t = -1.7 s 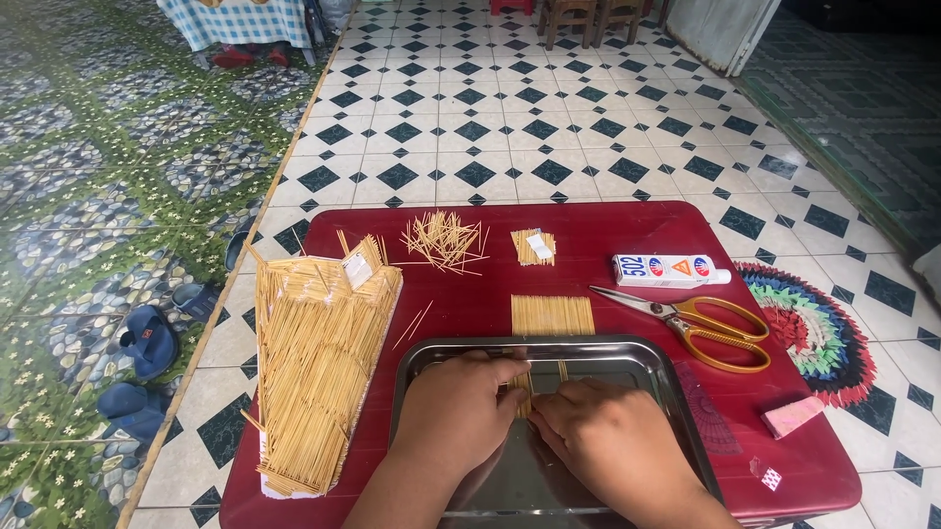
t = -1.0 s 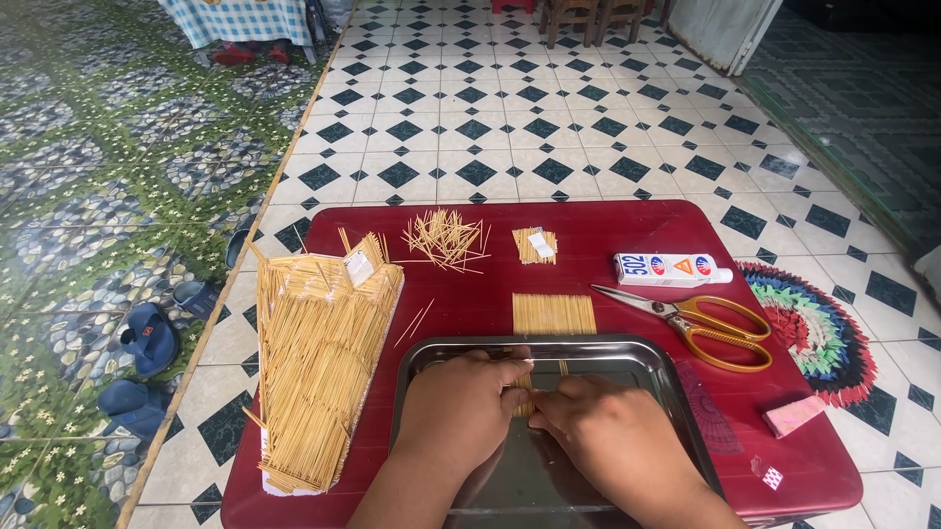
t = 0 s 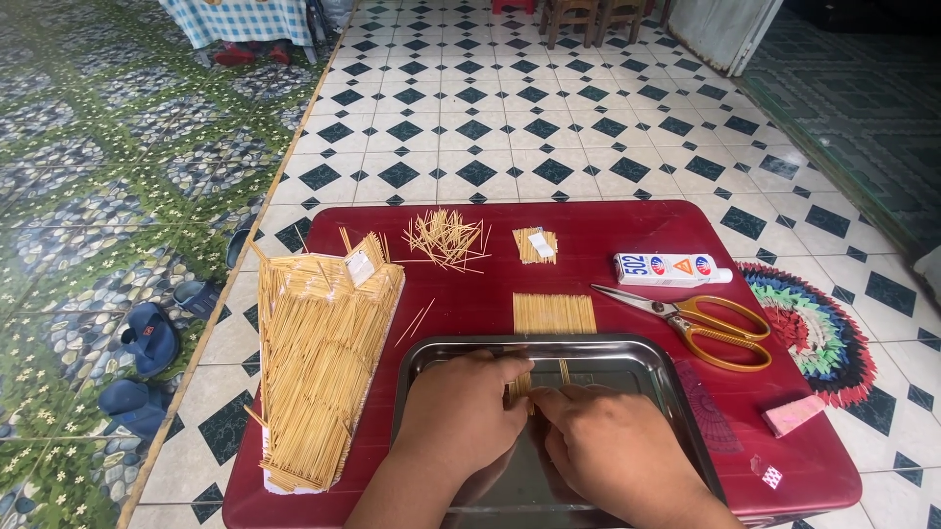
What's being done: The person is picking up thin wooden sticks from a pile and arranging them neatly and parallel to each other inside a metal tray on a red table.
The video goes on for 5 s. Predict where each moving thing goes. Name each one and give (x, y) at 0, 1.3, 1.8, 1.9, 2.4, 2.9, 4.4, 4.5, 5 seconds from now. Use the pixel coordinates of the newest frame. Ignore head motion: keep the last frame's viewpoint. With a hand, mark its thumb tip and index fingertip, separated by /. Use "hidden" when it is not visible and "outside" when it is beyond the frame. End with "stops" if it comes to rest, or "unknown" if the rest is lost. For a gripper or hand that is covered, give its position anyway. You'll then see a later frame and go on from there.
right hand: (553, 420)/(546, 405) (557, 424)/(542, 400) (561, 422)/(548, 393) (564, 415)/(554, 381) (556, 408)/(546, 381) (555, 405)/(546, 381) (562, 426)/(545, 386) (561, 425)/(545, 384) (552, 409)/(544, 371)

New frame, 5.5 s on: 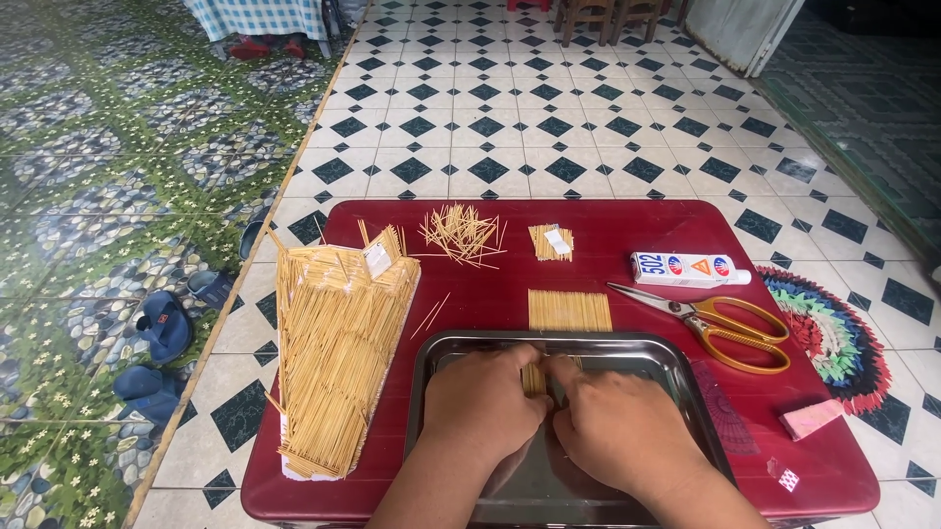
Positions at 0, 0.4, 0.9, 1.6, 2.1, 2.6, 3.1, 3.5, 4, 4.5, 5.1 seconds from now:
right hand: (567, 409)/(556, 372) (570, 407)/(555, 370) (570, 414)/(548, 370) (567, 411)/(553, 369) (572, 417)/(556, 380) (571, 419)/(560, 392) (574, 409)/(556, 371) (570, 410)/(552, 370) (570, 409)/(550, 370) (567, 414)/(548, 370) (643, 401)/(624, 351)

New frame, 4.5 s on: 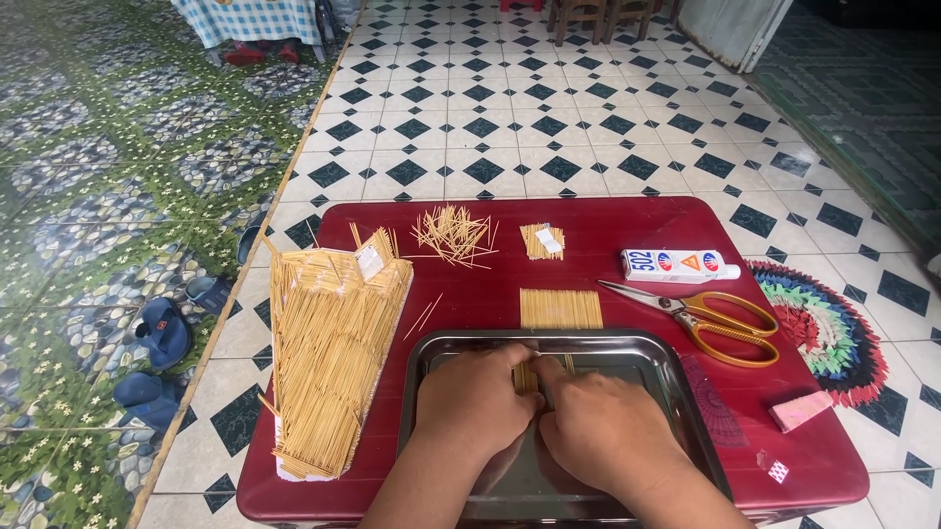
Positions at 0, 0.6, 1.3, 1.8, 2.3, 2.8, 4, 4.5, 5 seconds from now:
single thin wooden stick: hidden hidden (496, 375) (568, 413) (565, 422) (569, 435) (546, 394) stops
left hand: (527, 394)/(532, 352) (540, 396)/(536, 360) (496, 394)/(533, 393) (571, 428)/(596, 434) (571, 432)/(586, 451) (551, 422)/(569, 428) (554, 400)/(557, 403) (551, 389)/(549, 404) (554, 394)/(552, 408)
right hand: (558, 411)/(540, 368) (632, 397)/(613, 347) (616, 409)/(593, 372) (580, 414)/(569, 405) (584, 420)/(573, 423) (596, 406)/(605, 425) (594, 396)/(585, 379) (586, 432)/(569, 425) (585, 432)/(571, 415)

